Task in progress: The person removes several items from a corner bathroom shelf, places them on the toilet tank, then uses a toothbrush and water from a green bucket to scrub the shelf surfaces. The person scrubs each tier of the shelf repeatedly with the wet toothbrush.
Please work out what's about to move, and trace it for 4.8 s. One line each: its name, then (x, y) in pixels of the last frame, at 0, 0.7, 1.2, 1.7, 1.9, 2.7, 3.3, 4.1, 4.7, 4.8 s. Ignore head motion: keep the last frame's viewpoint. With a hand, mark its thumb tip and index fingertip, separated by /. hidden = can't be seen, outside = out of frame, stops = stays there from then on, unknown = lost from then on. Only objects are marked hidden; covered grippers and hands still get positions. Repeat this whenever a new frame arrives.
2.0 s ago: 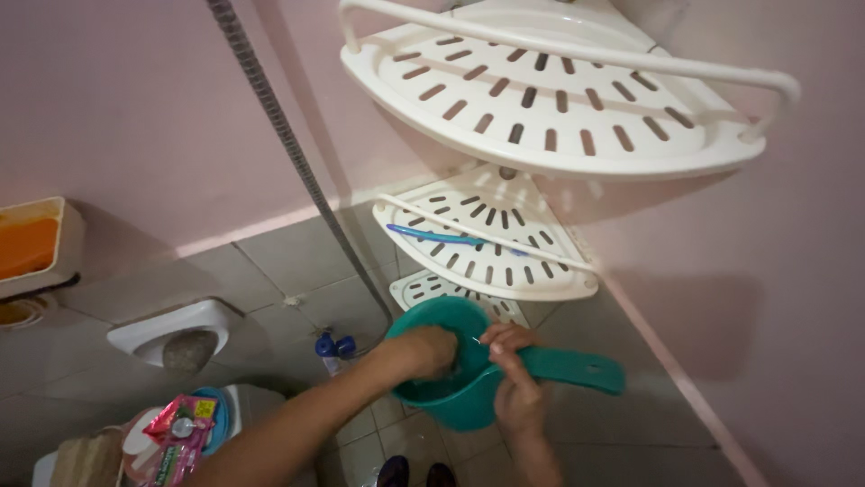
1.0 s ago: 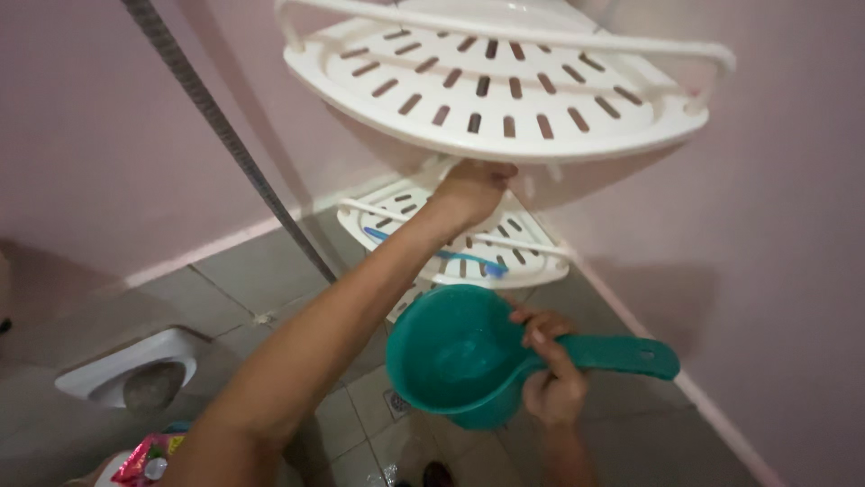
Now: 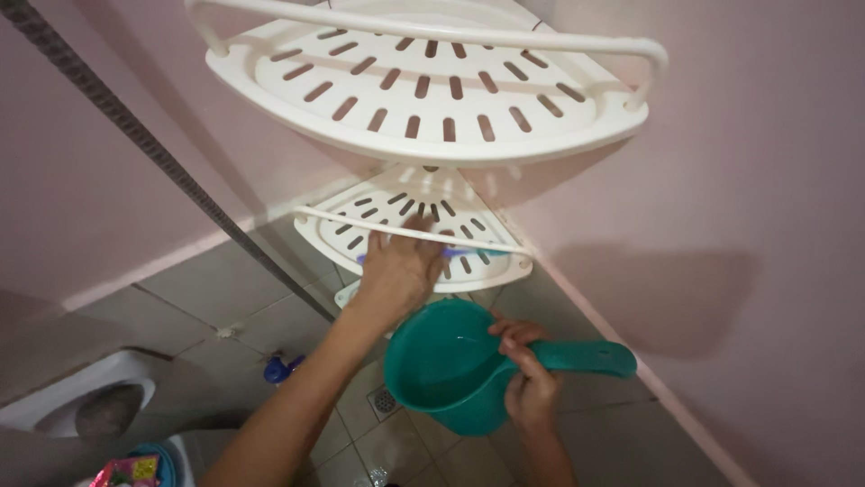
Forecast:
green plastic water dipper: (462, 364) (467, 367) (461, 371) (469, 395) (468, 399) (455, 377) (458, 368) (432, 360) (420, 365) (422, 364)
blue and purple toothbrush: (441, 253) (413, 235) (428, 275) (522, 356) (526, 377) (522, 375) (513, 361) (475, 348) (458, 356) (460, 356)
left hand: (444, 261)/(442, 230) (411, 240)/(401, 210) (399, 270)/(417, 251) (498, 364)/(491, 339) (479, 374)/(481, 368) (447, 260)/(459, 262) (475, 227)/(452, 192) (389, 243)/(366, 212) (329, 252)/(319, 226) (333, 256)/(329, 234)
right hand: (510, 343)/(515, 346) (516, 343)/(519, 352) (510, 347)/(515, 348) (518, 341)/(507, 324) (513, 348)/(507, 346) (516, 348)/(516, 345) (517, 339)/(508, 343) (493, 324)/(491, 324) (479, 330)/(480, 329) (479, 330)/(475, 332)

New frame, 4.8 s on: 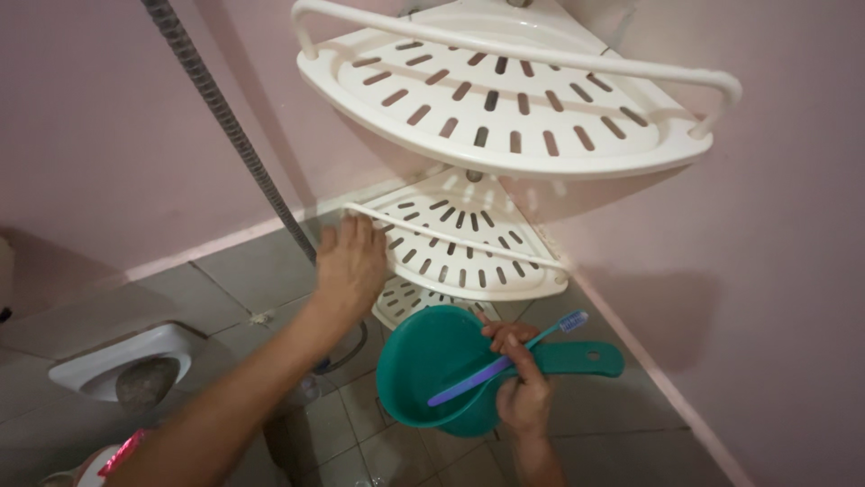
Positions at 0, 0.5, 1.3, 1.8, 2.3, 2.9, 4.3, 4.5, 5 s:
green plastic water dipper: (453, 368) (472, 381) (485, 389) (497, 386) (487, 378) (474, 374) (464, 380) (469, 366) (465, 366)
blue and purple toothbrush: (507, 360) (525, 377) (537, 385) (548, 383) (535, 372) (522, 367) (522, 373) (526, 362) (519, 362)
left hand: (374, 254)/(371, 233) (491, 282)/(488, 250) (526, 285)/(526, 255) (535, 266)/(535, 215) (460, 213)/(440, 179) (490, 250)/(494, 215) (500, 260)/(480, 285) (511, 154)/(513, 160) (460, 272)/(461, 242)
right hand: (512, 340)/(508, 341) (531, 357)/(534, 353) (544, 366)/(543, 365) (557, 362)/(555, 361) (540, 349)/(536, 347) (527, 344)/(530, 344) (530, 352)/(524, 354) (536, 341)/(537, 340) (527, 339)/(526, 336)

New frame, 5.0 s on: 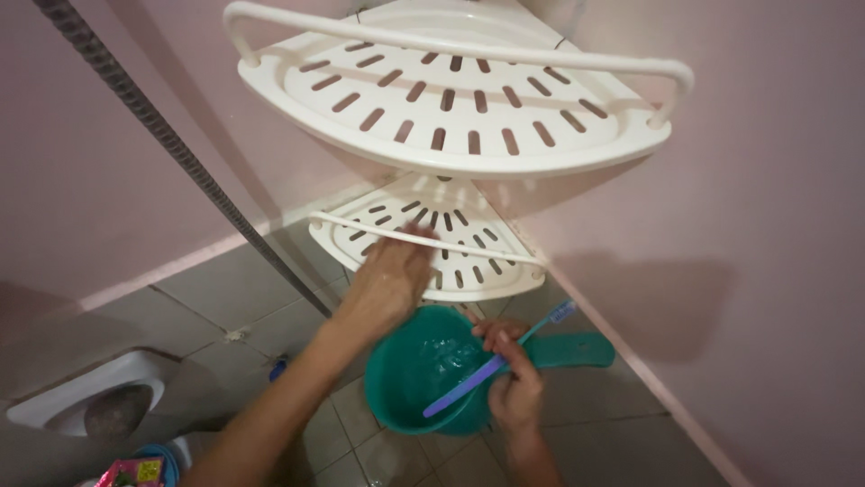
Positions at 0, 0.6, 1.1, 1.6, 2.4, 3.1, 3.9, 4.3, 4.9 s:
green plastic water dipper: (445, 368) (446, 367) (452, 382) (457, 387) (434, 397) (413, 413) (419, 405) (452, 396) (445, 382)
blue and purple toothbrush: (499, 360) (501, 361) (504, 375) (513, 378) (486, 386) (470, 402) (472, 395) (499, 378) (498, 369)
left hand: (434, 273)/(434, 241) (445, 212)/(420, 176) (474, 219)/(462, 187) (468, 238)/(461, 197) (444, 230)/(426, 206) (405, 242)/(391, 208) (442, 243)/(419, 207) (494, 255)/(480, 216) (462, 308)/(467, 288)
right hand: (505, 336)/(504, 334) (508, 339)/(505, 338) (508, 352)/(506, 353) (519, 355)/(520, 354) (487, 362)/(486, 363) (472, 377)/(473, 371) (473, 368)/(475, 370) (495, 361)/(495, 356) (501, 348)/(499, 351)

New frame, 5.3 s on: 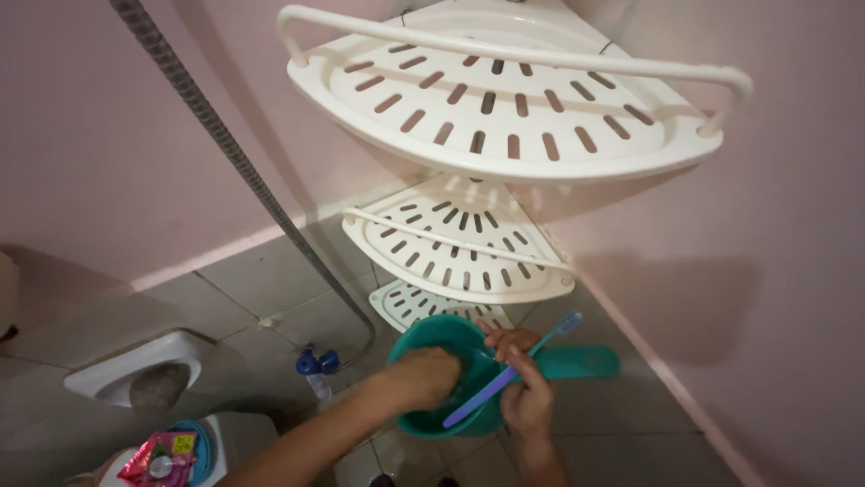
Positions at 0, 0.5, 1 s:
left hand: (443, 397)/(441, 388) (490, 322)/(472, 344) (487, 227)/(496, 228)
right hand: (513, 349)/(511, 350) (528, 343)/(528, 346) (530, 338)/(529, 339)

